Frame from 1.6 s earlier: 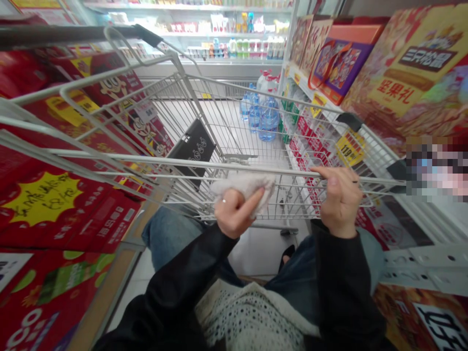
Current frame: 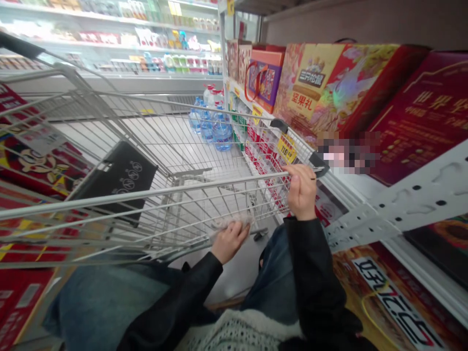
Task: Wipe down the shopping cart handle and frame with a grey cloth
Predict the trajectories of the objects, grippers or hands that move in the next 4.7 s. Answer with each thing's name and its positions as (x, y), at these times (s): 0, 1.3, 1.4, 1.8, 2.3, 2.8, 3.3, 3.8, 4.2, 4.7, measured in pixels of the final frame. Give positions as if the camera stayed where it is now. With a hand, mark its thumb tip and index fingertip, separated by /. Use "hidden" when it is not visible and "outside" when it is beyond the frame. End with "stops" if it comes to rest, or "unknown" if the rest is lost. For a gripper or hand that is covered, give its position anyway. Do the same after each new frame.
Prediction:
grey cloth: (233, 226) (265, 213) (271, 209) (281, 208) (291, 192) (298, 183) (300, 182) (300, 183) (293, 197) (280, 210)
metal shopping cart: (179, 175) (207, 169) (208, 170) (213, 172) (214, 169) (219, 169) (221, 170) (226, 170) (231, 169) (227, 171)
left hand: (243, 231)/(254, 222) (273, 218)/(281, 213) (275, 217)/(285, 210) (286, 215)/(292, 211) (300, 204)/(306, 198) (312, 200)/(318, 192) (314, 197)/(321, 189) (314, 200)/(321, 192) (300, 207)/(309, 200) (292, 216)/(297, 212)
right hand: (293, 180)/(280, 171) (320, 171)/(302, 169) (319, 172)/(302, 170) (323, 174)/(302, 171) (333, 168)/(310, 168) (333, 167)/(309, 169) (336, 165)/(310, 171) (342, 166)/(310, 171) (346, 167)/(309, 172) (345, 168)/(308, 173)

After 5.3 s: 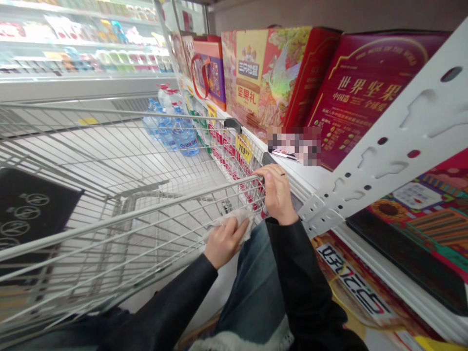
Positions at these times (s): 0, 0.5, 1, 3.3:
grey cloth: (234, 223) (224, 231) (214, 233) (152, 244)
metal shopping cart: (133, 199) (130, 199) (126, 199) (83, 208)
left hand: (238, 231)/(248, 221) (232, 233)/(242, 226) (222, 235)/(233, 226) (165, 256)/(177, 241)
right hand: (269, 177)/(251, 179) (235, 187)/(219, 187) (238, 187)/(217, 186) (175, 210)/(161, 202)

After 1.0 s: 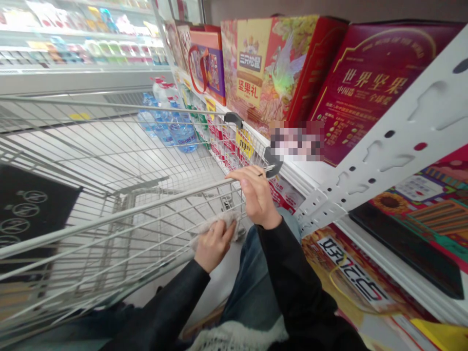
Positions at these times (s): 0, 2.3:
grey cloth: (218, 227) (157, 239)
metal shopping cart: (133, 193) (90, 202)
left hand: (225, 229)/(236, 221) (170, 250)/(182, 235)
right hand: (244, 181)/(223, 181) (182, 203)/(167, 197)

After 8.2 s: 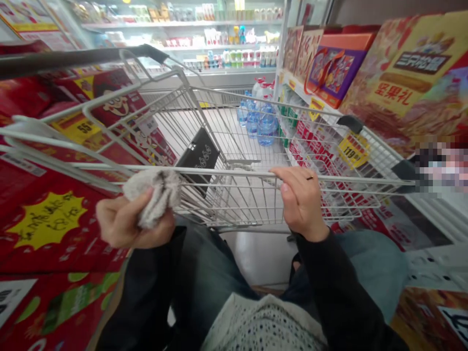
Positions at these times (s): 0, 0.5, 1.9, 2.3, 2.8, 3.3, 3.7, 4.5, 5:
grey cloth: (155, 193) (128, 199) outside (146, 214) (90, 198) (195, 235) (114, 197) (189, 225) (108, 221)
metal shopping cart: (238, 156) (226, 159) (217, 160) (219, 160) (217, 162) (222, 168) (223, 165) (226, 166) (227, 166)
left hand: (212, 229)/(214, 213) (145, 201)/(122, 194) outside (156, 218)/(158, 210) (107, 208)/(84, 201) (192, 235)/(196, 229) (133, 204)/(101, 190) (201, 226)/(196, 216) (139, 221)/(108, 212)
right hand: (284, 188)/(268, 175) (285, 190)/(271, 178) (285, 191)/(277, 182) (282, 190)/(275, 180) (286, 190)/(278, 180) (286, 192)/(277, 180) (292, 194)/(283, 183) stops

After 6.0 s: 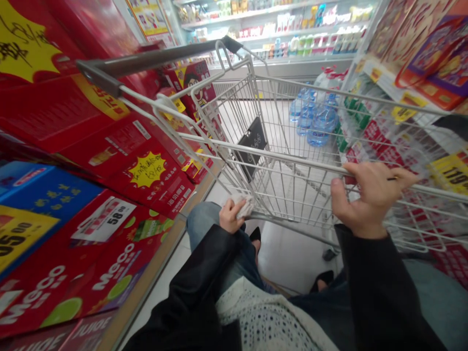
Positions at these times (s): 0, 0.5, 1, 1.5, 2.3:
grey cloth: (242, 205) (239, 184) (241, 169) (242, 178) (81, 112)
metal shopping cart: (285, 148) (291, 140) (301, 136) stops
left hand: (244, 209)/(245, 201) (245, 184)/(239, 176) (244, 181)/(243, 170) (242, 183)/(240, 173) (90, 107)/(79, 106)
right hand: (334, 184)/(337, 174) (328, 158)/(329, 151) (341, 145)/(337, 140) (356, 144)/(349, 140) (367, 135)/(358, 137)

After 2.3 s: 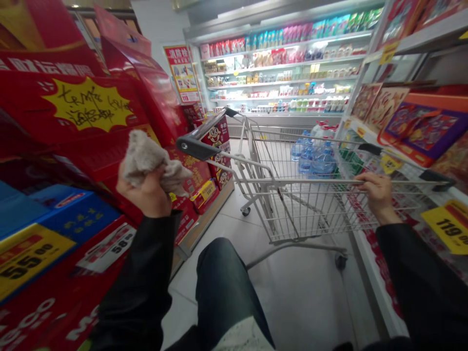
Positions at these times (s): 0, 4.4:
metal shopping cart: (303, 180) (335, 182)
right hand: (360, 185)/(353, 186) (451, 209)/outside

